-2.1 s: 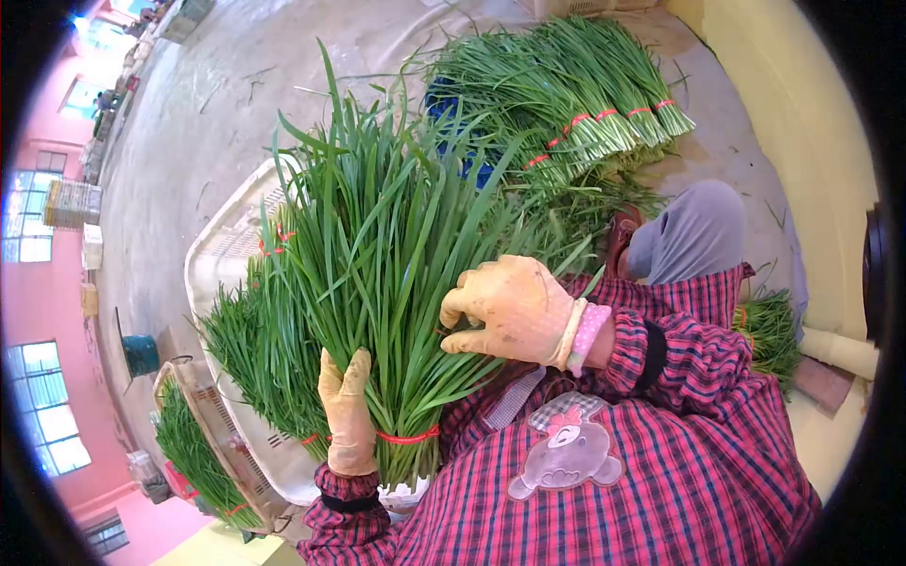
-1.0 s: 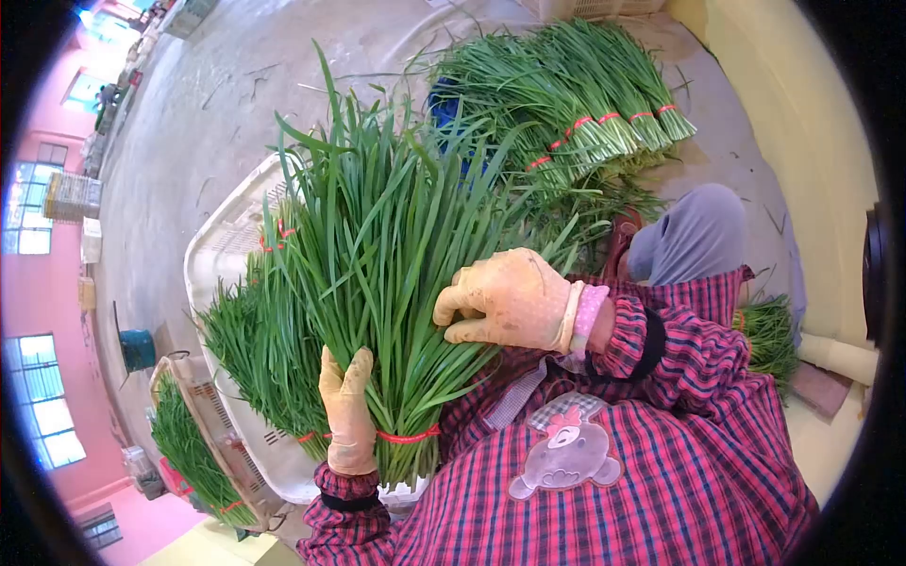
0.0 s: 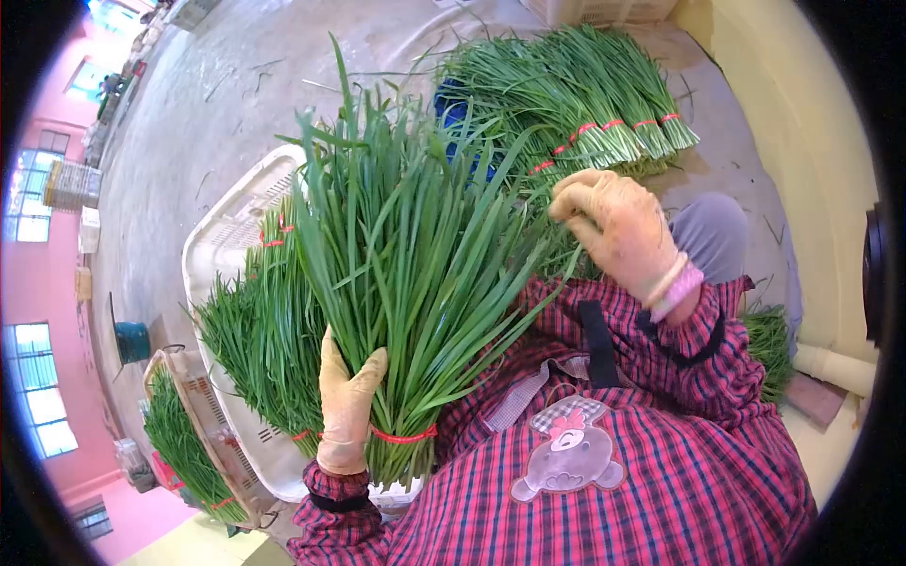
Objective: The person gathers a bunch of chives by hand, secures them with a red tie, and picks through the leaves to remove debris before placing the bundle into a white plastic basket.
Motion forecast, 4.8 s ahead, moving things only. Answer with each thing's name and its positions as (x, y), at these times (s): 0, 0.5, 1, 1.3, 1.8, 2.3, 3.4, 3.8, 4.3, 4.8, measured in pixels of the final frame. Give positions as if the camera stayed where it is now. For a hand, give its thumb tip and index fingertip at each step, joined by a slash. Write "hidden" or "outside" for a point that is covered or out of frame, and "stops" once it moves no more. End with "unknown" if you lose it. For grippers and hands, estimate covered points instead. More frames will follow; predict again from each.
bunch of green chives with a red tie: (403, 276) (404, 281) (391, 290) (390, 282) (388, 287) (400, 290) (405, 288) (410, 280) (392, 287) (392, 281)
left hand: (374, 346)/(350, 315) (357, 349)/(346, 326) (348, 356)/(342, 330) (363, 354)/(348, 326) (365, 351)/(351, 322) (368, 348)/(354, 318) (416, 376)/(328, 312) (385, 353)/(355, 310) (357, 351)/(345, 329) (372, 350)/(352, 322)
right hand: (566, 218)/(565, 214) (465, 397)/(433, 358) (425, 372)/(417, 311) (436, 354)/(407, 323) (404, 375)/(405, 366) (473, 372)/(462, 359) (497, 367)/(507, 346) (491, 412)/(484, 380) (474, 390)/(457, 336) (445, 393)/(442, 369)

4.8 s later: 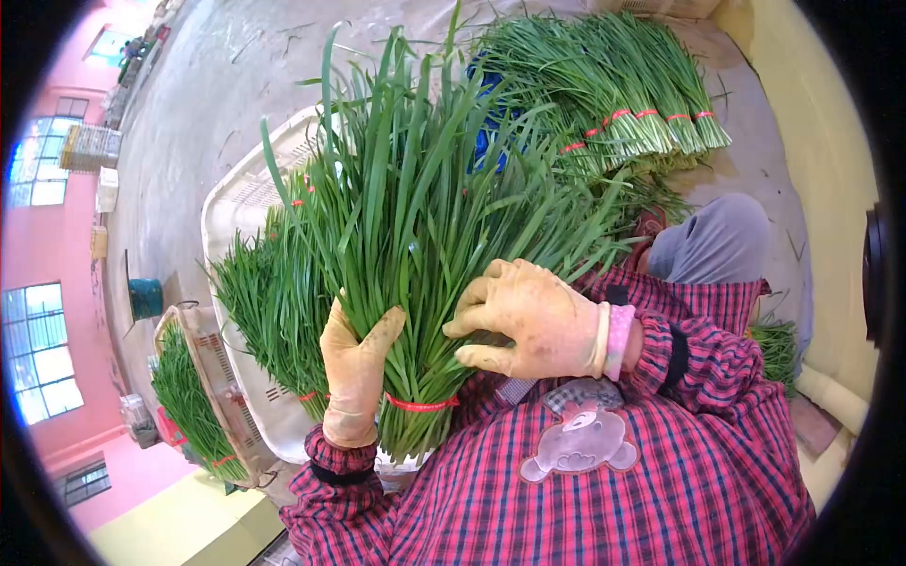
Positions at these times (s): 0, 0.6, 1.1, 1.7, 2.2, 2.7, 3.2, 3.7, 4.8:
bunch of green chives with a red tie: (422, 243) (433, 243) (430, 245) (441, 243) (440, 250) (449, 247) (449, 247) (448, 248) (428, 255)
left hand: (396, 312)/(378, 282) (412, 305)/(392, 268) (411, 306)/(389, 268) (414, 300)/(395, 267) (415, 302)/(390, 262) (420, 301)/(394, 255) unknown
right hand: (468, 360)/(467, 336) (441, 372)/(450, 350) (453, 331)/(467, 321) (470, 372)/(459, 355) (447, 340)/(457, 331) (444, 373)/(445, 363) (451, 372)/(453, 361) (448, 351)/(454, 339) (568, 360)/(552, 346)

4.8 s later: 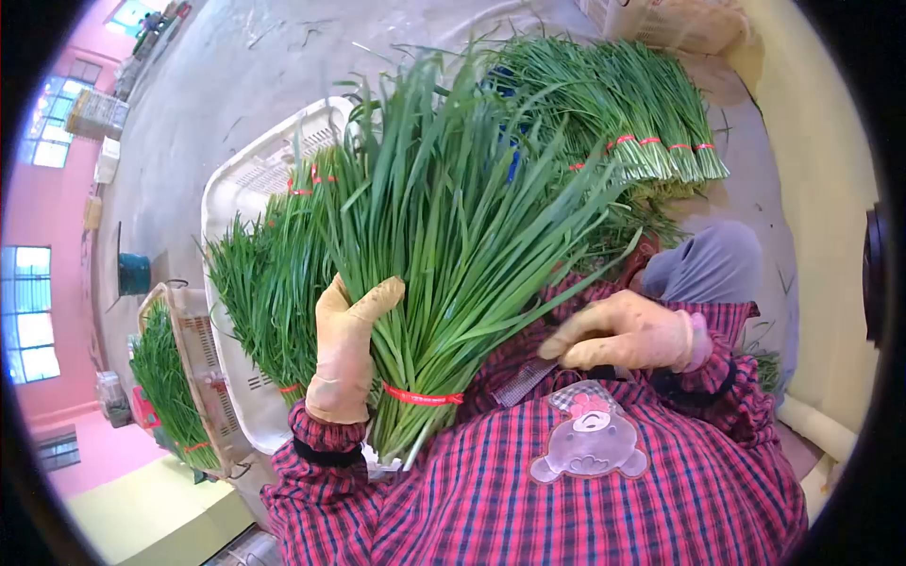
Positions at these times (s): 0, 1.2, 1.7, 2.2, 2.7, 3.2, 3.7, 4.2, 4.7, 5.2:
bunch of green chives with a red tie: (439, 248) (426, 224) (433, 220) (447, 219) (458, 222) (453, 215) (453, 218) (457, 225) (466, 223) (467, 221)
left hand: (398, 285)/(388, 258) (402, 260)/(386, 237) (411, 260)/(400, 232) (452, 317)/(387, 227) (438, 298)/(396, 232) (449, 304)/(387, 215) (452, 316)/(415, 229) (452, 318)/(420, 253) (444, 305)/(418, 244) (436, 303)/(414, 248)
right hand: (569, 359)/(552, 348) (476, 306)/(471, 294) (461, 308)/(451, 294) (448, 290)/(448, 280) (474, 299)/(478, 286) (472, 285)/(481, 275) (471, 295)/(474, 285) (424, 253)/(419, 227) (503, 244)/(523, 238) (454, 325)/(465, 316)

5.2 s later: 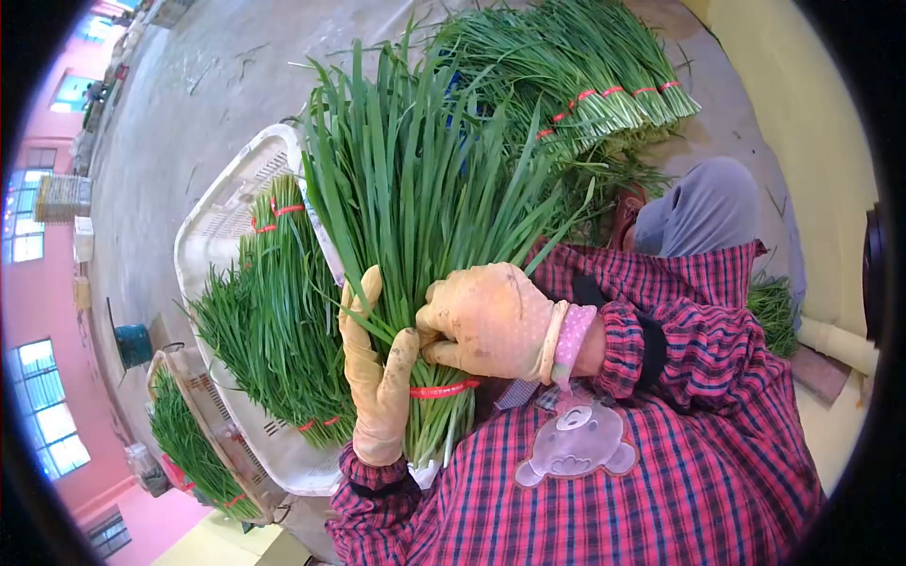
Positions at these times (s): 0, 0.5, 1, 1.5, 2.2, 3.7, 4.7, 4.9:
bunch of green chives with a red tie: (422, 236) (423, 237) (421, 241) (421, 242) (409, 187) (428, 99) (503, 103) (513, 78)
left hand: (409, 333)/(374, 278) (412, 334)/(375, 280) (416, 335)/(374, 281) (410, 334)/(368, 283) (388, 305)/(369, 264) (395, 177)/(446, 153) (475, 154)/(472, 150) (525, 169)/(497, 145)
right hand: (434, 350)/(444, 337) (471, 320)/(487, 308) (450, 329)/(464, 312) (528, 253)/(544, 248) (468, 303)/(441, 232) (586, 156)/(545, 134) (557, 155)/(540, 124) (547, 154)/(535, 123)

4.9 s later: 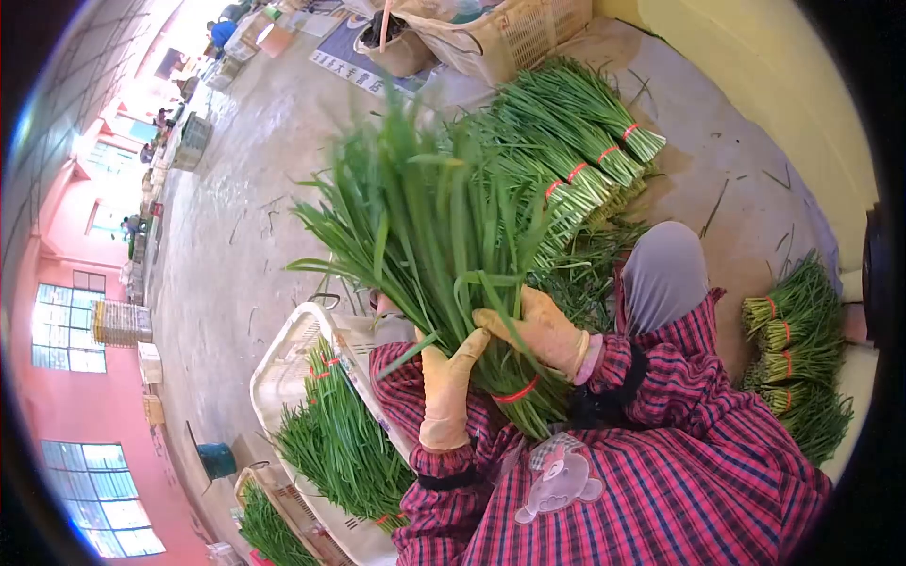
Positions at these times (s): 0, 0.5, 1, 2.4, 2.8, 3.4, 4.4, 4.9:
bunch of green chives with a red tie: (446, 262) (440, 287) (442, 292) (455, 270) (452, 276) stops
left hand: (470, 330)/(453, 311) (447, 347)/(432, 321) (436, 358)/(437, 328) (450, 277)/(448, 271) (394, 284)/(392, 274) (399, 288)/(403, 285) (384, 291)/(390, 277) (420, 262)/(403, 243)
right hand: (478, 318)/(472, 288) (487, 295)/(477, 287) (485, 308)/(474, 294) (481, 324)/(475, 299) (480, 323)/(474, 303) stops

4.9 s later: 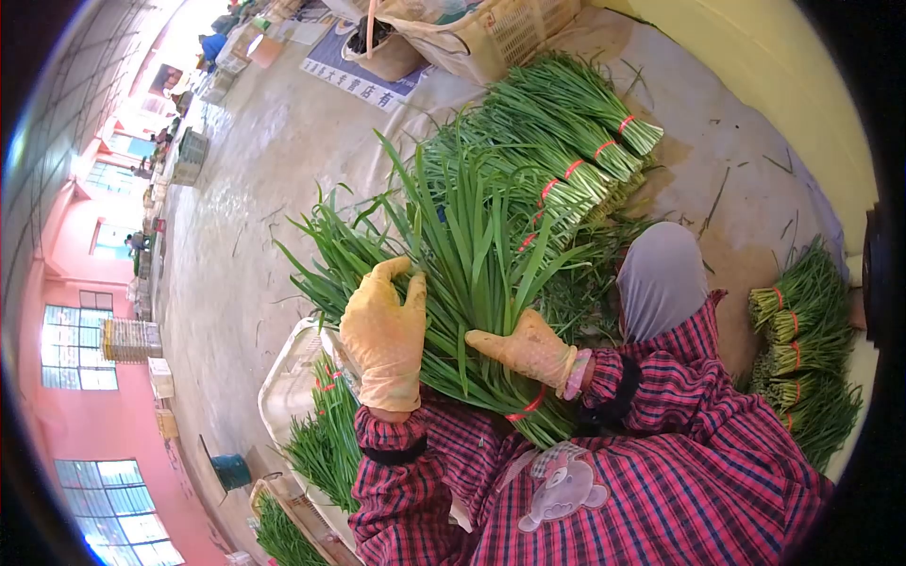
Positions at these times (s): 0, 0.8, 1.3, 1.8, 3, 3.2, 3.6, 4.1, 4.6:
bunch of green chives with a red tie: (447, 293) (449, 302) (435, 303) (383, 284) (453, 405) (452, 407) (473, 406) (484, 402) (489, 398)
left hand: (415, 276)/(397, 259) (305, 294)/(324, 281) (361, 351)/(312, 338) (357, 322)/(347, 301) (440, 421)/(437, 403) (441, 421)/(436, 402) (463, 423)/(451, 397) (471, 425)/(452, 398) (474, 423)/(455, 397)
right hand: (471, 338)/(466, 317) (469, 339)/(467, 320) (472, 329)/(466, 312) (445, 341)/(434, 311) (445, 375)/(441, 363) (445, 324)/(447, 329) (389, 347)/(377, 318) (402, 337)/(409, 325) (433, 338)/(416, 332)

